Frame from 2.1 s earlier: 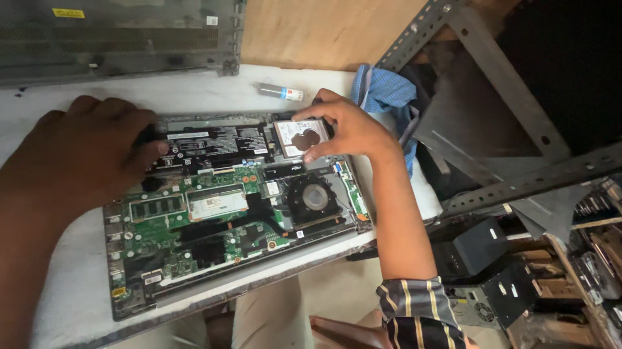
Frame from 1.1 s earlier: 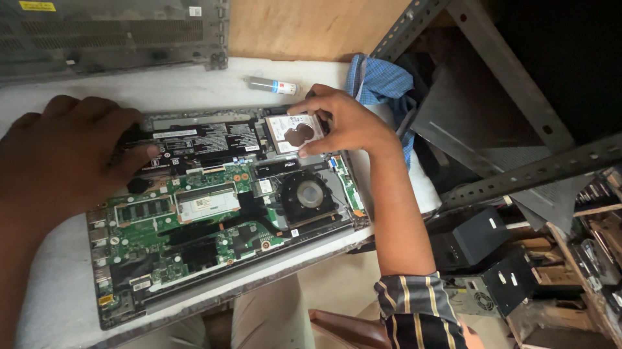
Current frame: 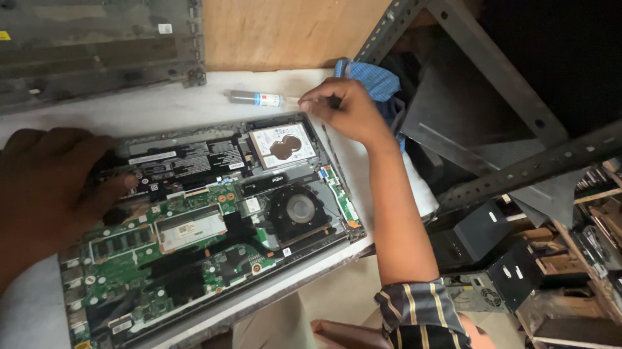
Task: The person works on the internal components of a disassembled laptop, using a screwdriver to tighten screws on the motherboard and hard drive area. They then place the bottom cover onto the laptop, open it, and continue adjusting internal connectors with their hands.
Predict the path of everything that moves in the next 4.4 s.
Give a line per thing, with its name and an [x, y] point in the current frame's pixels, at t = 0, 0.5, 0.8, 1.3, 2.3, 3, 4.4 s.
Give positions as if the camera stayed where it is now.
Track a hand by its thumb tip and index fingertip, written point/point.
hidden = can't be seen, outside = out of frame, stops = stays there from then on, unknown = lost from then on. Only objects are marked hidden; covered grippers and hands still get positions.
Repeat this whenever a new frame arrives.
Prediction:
right hand: [306, 108]/[303, 103] [305, 109]/[305, 105] [304, 108]/[303, 104] [300, 111]/[300, 106] [300, 112]/[298, 105] [300, 114]/[299, 108] [314, 132]/[298, 113]

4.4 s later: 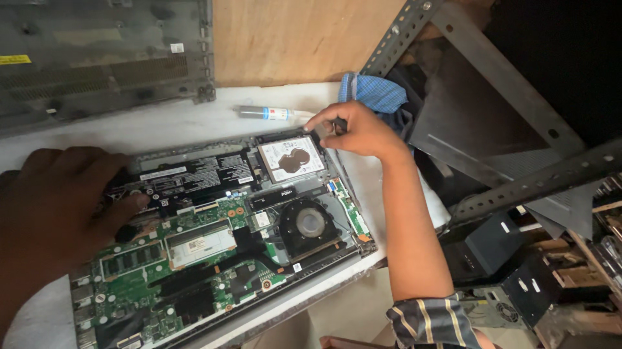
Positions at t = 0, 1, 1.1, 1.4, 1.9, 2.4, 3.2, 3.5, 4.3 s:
left hand: [142, 203]/[117, 163] [111, 199]/[112, 160] [109, 197]/[110, 153] [94, 208]/[104, 154] [97, 207]/[110, 154] [105, 209]/[112, 155] [104, 211]/[110, 146] [106, 208]/[113, 147] [89, 194]/[98, 134]
right hand: [323, 147]/[307, 129] [311, 136]/[297, 133] [313, 137]/[298, 133] [316, 127]/[305, 124] [314, 125]/[303, 122] [314, 126]/[302, 121] stops

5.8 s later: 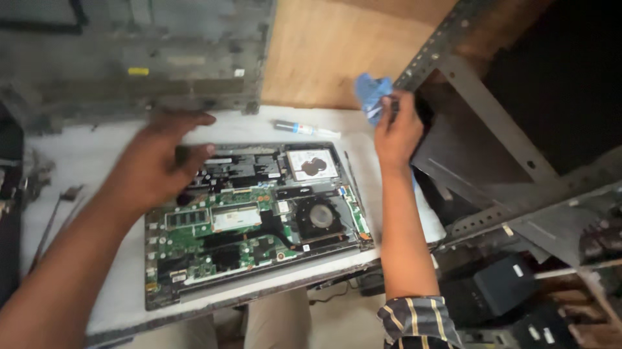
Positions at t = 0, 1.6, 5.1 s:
blue checked cloth: [373, 96] [360, 114] [373, 118]
black-handled screwdriver: [392, 112] hidden [360, 137]
left hand: [210, 151]/[209, 118] [170, 106]/[188, 110] [155, 151]/[139, 143]
right hand: [385, 96]/[390, 94] [373, 117]/[368, 107] [342, 120]/[348, 121]

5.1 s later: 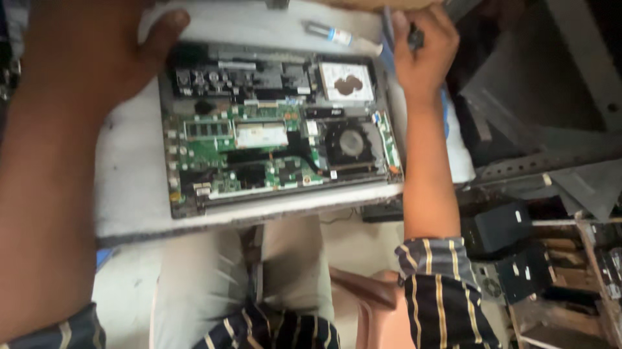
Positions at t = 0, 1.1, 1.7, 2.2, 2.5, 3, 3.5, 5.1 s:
black-handled screwdriver: [416, 41] hidden [411, 94] [413, 94] [413, 94] [414, 95] [414, 97] hidden
left hand: [161, 20]/[139, 5] [154, 25]/outside [152, 34]/[135, 12] [156, 37]/[136, 27] [156, 39]/[137, 31] [155, 42]/[134, 29] [157, 45]/[136, 22] [132, 12]/outside
right hand: [399, 13]/[405, 17] [394, 58]/[406, 48] [391, 63]/[405, 49] stops

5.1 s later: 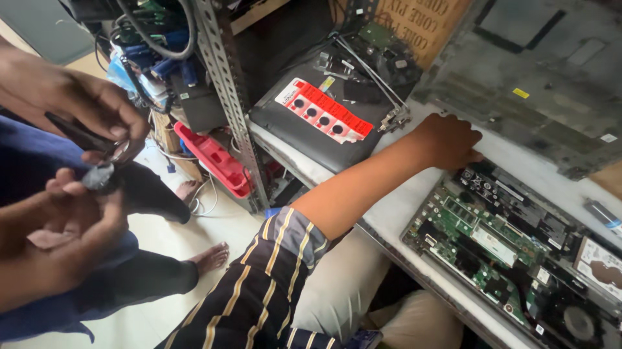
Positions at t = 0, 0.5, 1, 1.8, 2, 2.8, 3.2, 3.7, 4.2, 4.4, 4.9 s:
black-handled screwdriver: hidden hidden hidden outside outside outside outside outside outside outside [592, 197]
left hand: [478, 160]/[470, 144] [481, 161]/[472, 144] [480, 166]/[470, 149] [476, 171]/[466, 159] [475, 169]/[464, 158] [459, 172]/[465, 160] [465, 170]/[481, 163] [464, 169]/[483, 160] [460, 176]/[474, 158] [463, 175]/[474, 158] [462, 171]/[476, 158]

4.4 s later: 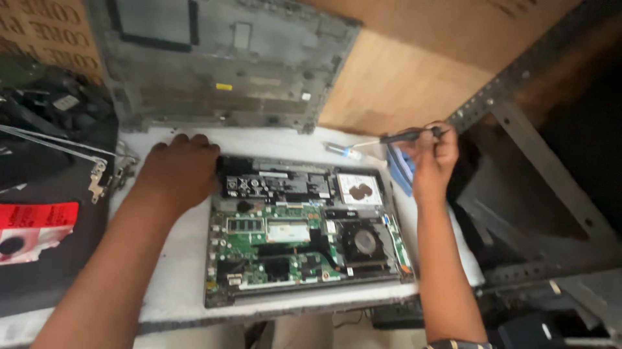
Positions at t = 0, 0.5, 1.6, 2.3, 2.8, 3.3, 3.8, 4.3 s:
black-handled screwdriver: [398, 138] [298, 142] [287, 151] stops
left hand: [210, 181]/[208, 159] [205, 179]/[209, 158] [203, 175]/[219, 152] [205, 172]/[230, 156] stops
right hand: [421, 132]/[424, 128] [318, 137]/[317, 128] [303, 154]/[303, 147] [302, 155]/[302, 149] [299, 158]/[299, 152] [302, 156]/[302, 150] [306, 153]/[306, 149] [301, 158]/[300, 153]

